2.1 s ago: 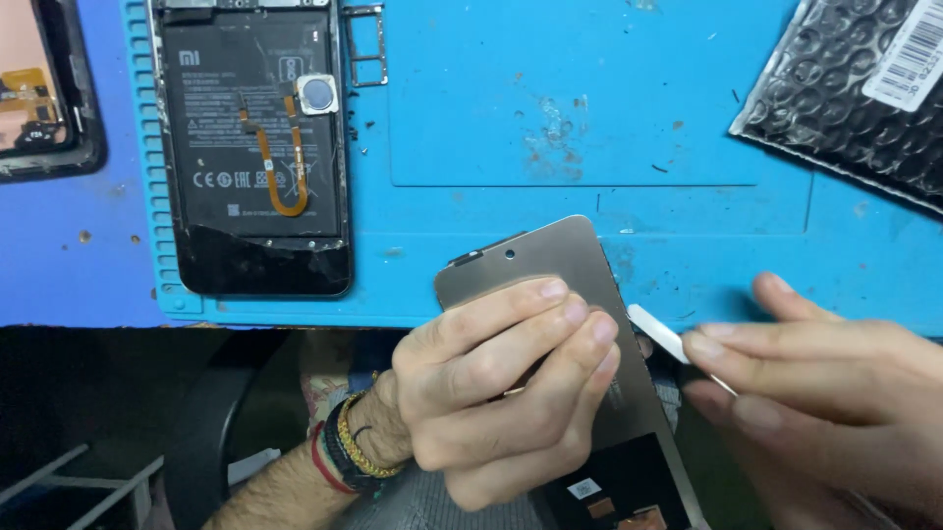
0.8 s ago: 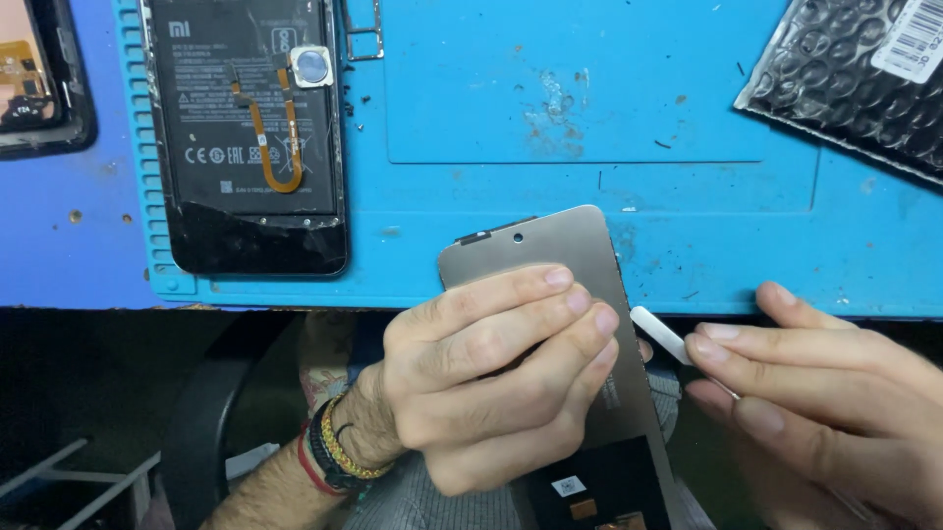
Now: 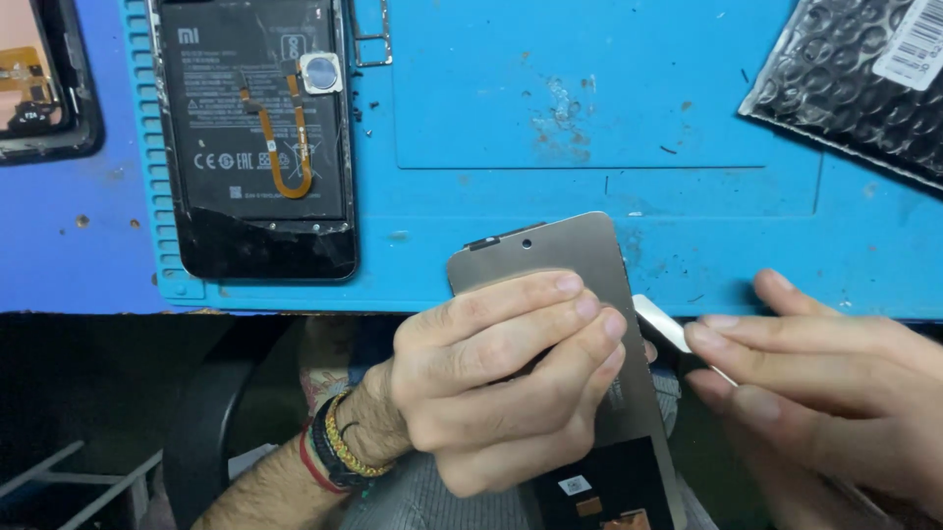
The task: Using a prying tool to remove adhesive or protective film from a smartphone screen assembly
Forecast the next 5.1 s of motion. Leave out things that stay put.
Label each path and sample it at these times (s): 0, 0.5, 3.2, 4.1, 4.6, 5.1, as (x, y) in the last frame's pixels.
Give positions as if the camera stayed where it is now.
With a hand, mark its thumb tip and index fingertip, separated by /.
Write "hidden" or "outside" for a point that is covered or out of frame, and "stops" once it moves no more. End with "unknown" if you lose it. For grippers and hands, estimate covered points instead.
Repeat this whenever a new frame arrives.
flat metal prying tool: (734, 384) (748, 392) hidden hidden (711, 392) (710, 370)
left hand: (615, 357)/(603, 377) (622, 355)/(609, 371) (600, 361)/(591, 371) (611, 355)/(588, 382) (608, 376)/(594, 385) (608, 379)/(602, 383)
right hand: (746, 432)/(695, 357) (724, 421)/(709, 354) unknown

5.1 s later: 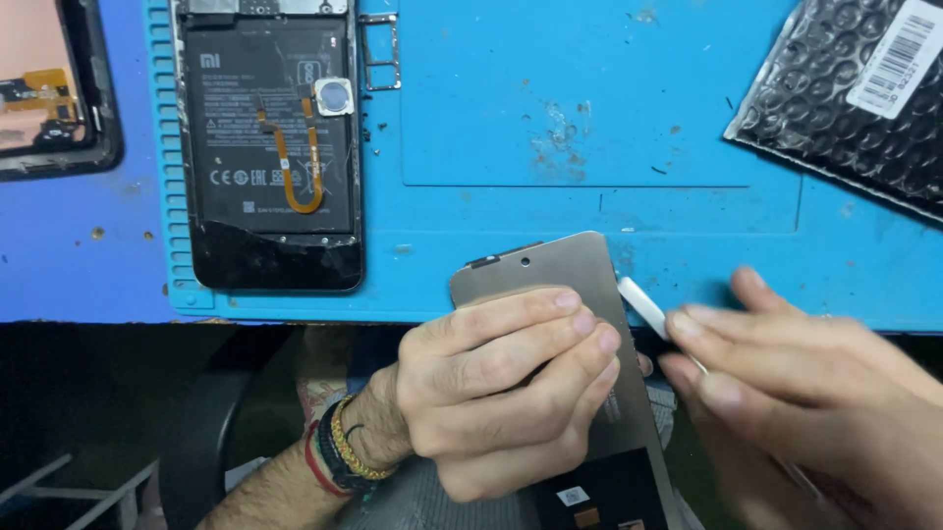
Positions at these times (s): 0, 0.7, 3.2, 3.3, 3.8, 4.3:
gray metal-backed phone screen assembly: (585, 409) (592, 447) (593, 305) (618, 370) (616, 409) (607, 405)
flat metal prying tool: (706, 372) (708, 432) hidden (720, 339) (729, 405) (708, 385)
left hand: (610, 378)/(604, 384) (631, 388)/(604, 419) (603, 333)/(597, 328) (634, 358)/(628, 357) (631, 335)/(620, 358) (637, 336)/(603, 384)
right hand: (698, 441)/(679, 368) (698, 509)/(687, 417) unknown

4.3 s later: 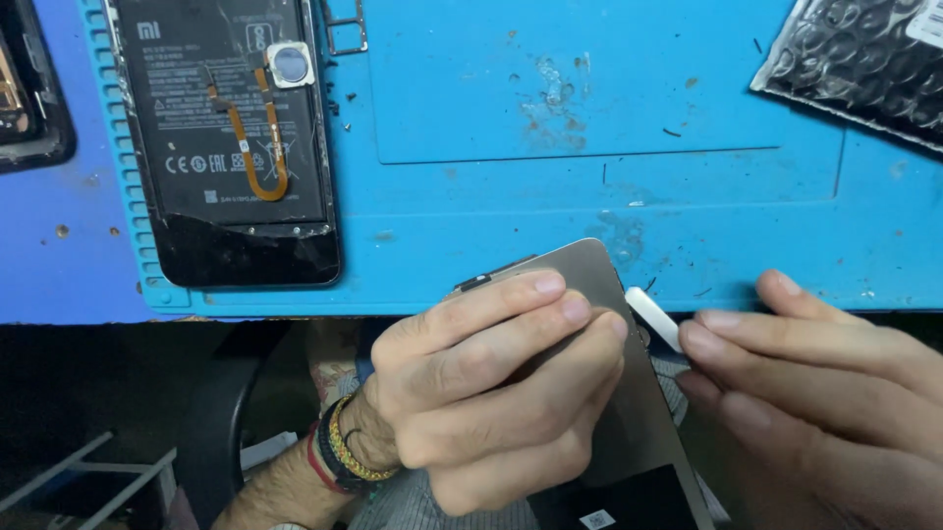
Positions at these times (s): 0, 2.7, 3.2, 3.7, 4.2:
gray metal-backed phone screen assembly: (595, 424) (575, 437) (580, 429) (573, 481) outside
flat metal prying tool: (716, 387) hidden hidden hidden outside
left hand: (630, 345)/(592, 396) (610, 361)/(579, 392) (615, 353)/(585, 387) (597, 415)/(600, 417) outside

